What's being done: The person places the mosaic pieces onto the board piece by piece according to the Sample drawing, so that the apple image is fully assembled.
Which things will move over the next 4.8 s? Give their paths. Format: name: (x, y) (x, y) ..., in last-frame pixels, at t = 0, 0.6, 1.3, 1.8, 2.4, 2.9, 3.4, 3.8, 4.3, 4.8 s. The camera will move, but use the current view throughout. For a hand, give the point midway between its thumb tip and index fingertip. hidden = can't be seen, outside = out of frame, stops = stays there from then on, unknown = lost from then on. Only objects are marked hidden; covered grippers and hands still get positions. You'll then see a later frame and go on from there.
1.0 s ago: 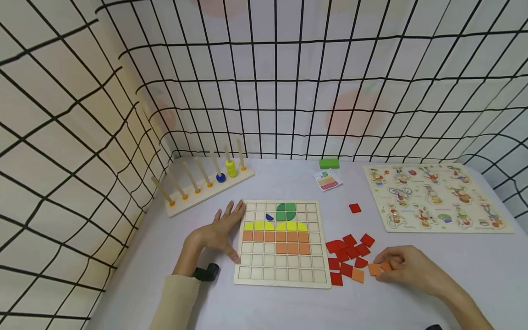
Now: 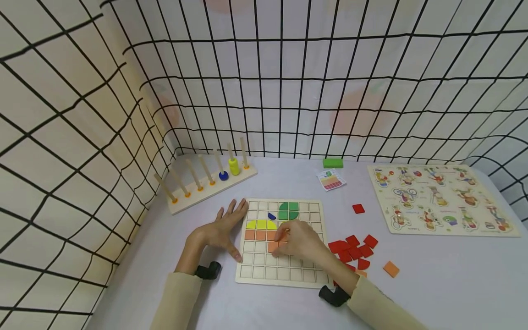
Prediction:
orange square tile: (391, 270) (391, 270) (391, 270) (392, 268) (383, 263) (381, 261) (306, 247) (263, 247) stops
right hand: (277, 248) (276, 247) (351, 241) (393, 264) (390, 263) (386, 261) (313, 248) (270, 248) (266, 247) (263, 247)

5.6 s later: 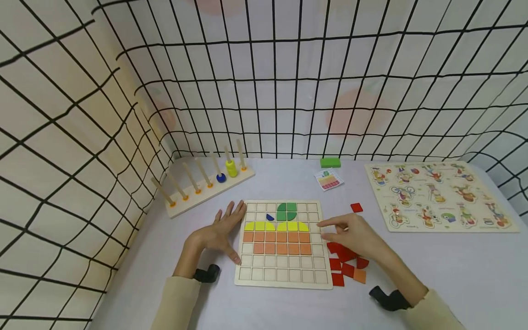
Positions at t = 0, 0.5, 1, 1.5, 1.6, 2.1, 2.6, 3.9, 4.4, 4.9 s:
orange square tile: (360, 276) (360, 276) (363, 267) (366, 270) (365, 271) (316, 250) (255, 248) (247, 248) stops
red quarter-circle tile: (362, 263) (362, 263) (369, 259) (374, 260) stops
right hand: (322, 231) (361, 256) (361, 266) (367, 269) (368, 270) (322, 251) (262, 250) (262, 242) (342, 231) (355, 239)

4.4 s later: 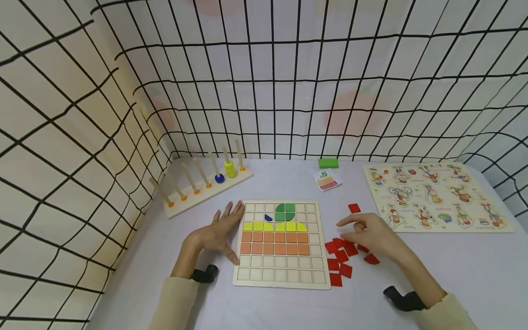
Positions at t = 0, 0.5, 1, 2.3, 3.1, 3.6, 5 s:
red square tile: (349, 239) (349, 238) (351, 235) (305, 263) stops
red square tile: (354, 208) (354, 208) (354, 208) (354, 208) (354, 208) (354, 208) (292, 262)
right hand: (340, 231) (352, 239) (352, 237) (307, 263) (370, 235) (360, 211) (296, 262)

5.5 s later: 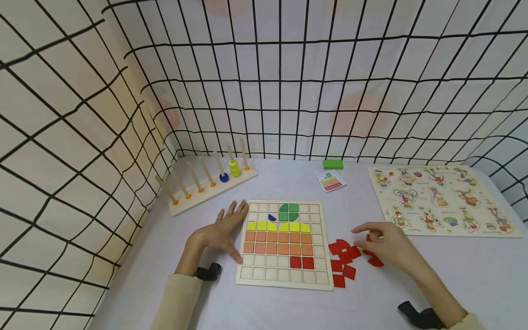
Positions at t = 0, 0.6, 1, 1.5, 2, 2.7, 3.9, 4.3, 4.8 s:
red square tile: (371, 239) (370, 239) (341, 236) (284, 263) stops
red square tile: (354, 252) (354, 252) (354, 252) (354, 252) (354, 252) (353, 252) (294, 258) (274, 261) (271, 261)
right hand: (354, 239) (376, 239) (345, 238) (289, 264) (287, 261) (357, 245) (301, 258) (280, 262) (276, 262)

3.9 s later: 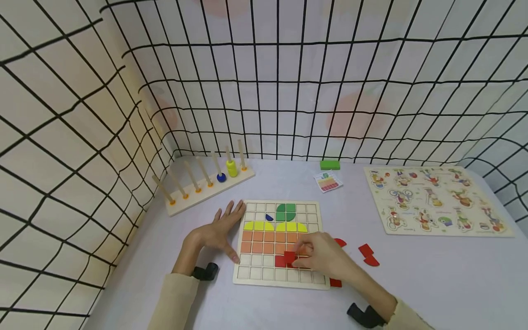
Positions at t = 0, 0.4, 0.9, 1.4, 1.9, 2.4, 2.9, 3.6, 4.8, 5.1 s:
red square tile: (290, 258) (271, 261) stops
red square tile: (331, 248) (331, 248) (331, 248) (331, 248) (331, 248) (336, 252) (326, 244) (258, 260) stops
red square tile: (341, 257) (341, 257) (341, 257) (341, 257) (341, 257) (352, 262) stops
right hand: (298, 257) (277, 262) (273, 262) (305, 242) (342, 243) (340, 251) (328, 247) (265, 263) (327, 241) (340, 257)

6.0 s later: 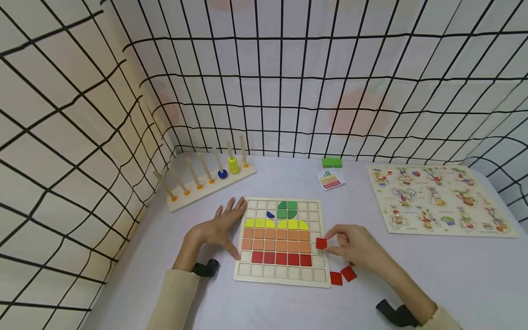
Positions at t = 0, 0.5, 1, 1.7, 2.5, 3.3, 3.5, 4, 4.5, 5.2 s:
red square tile: (321, 243) (249, 257) stops
red quarter-circle tile: (343, 239) (343, 239) (343, 239) (343, 239) (341, 241) (335, 250) (334, 251) (332, 250) (306, 272) (305, 272)
right hand: (325, 247) (257, 258) (250, 256) (342, 236) (344, 242) (338, 249) (337, 250) (331, 253) (308, 273) (305, 271)

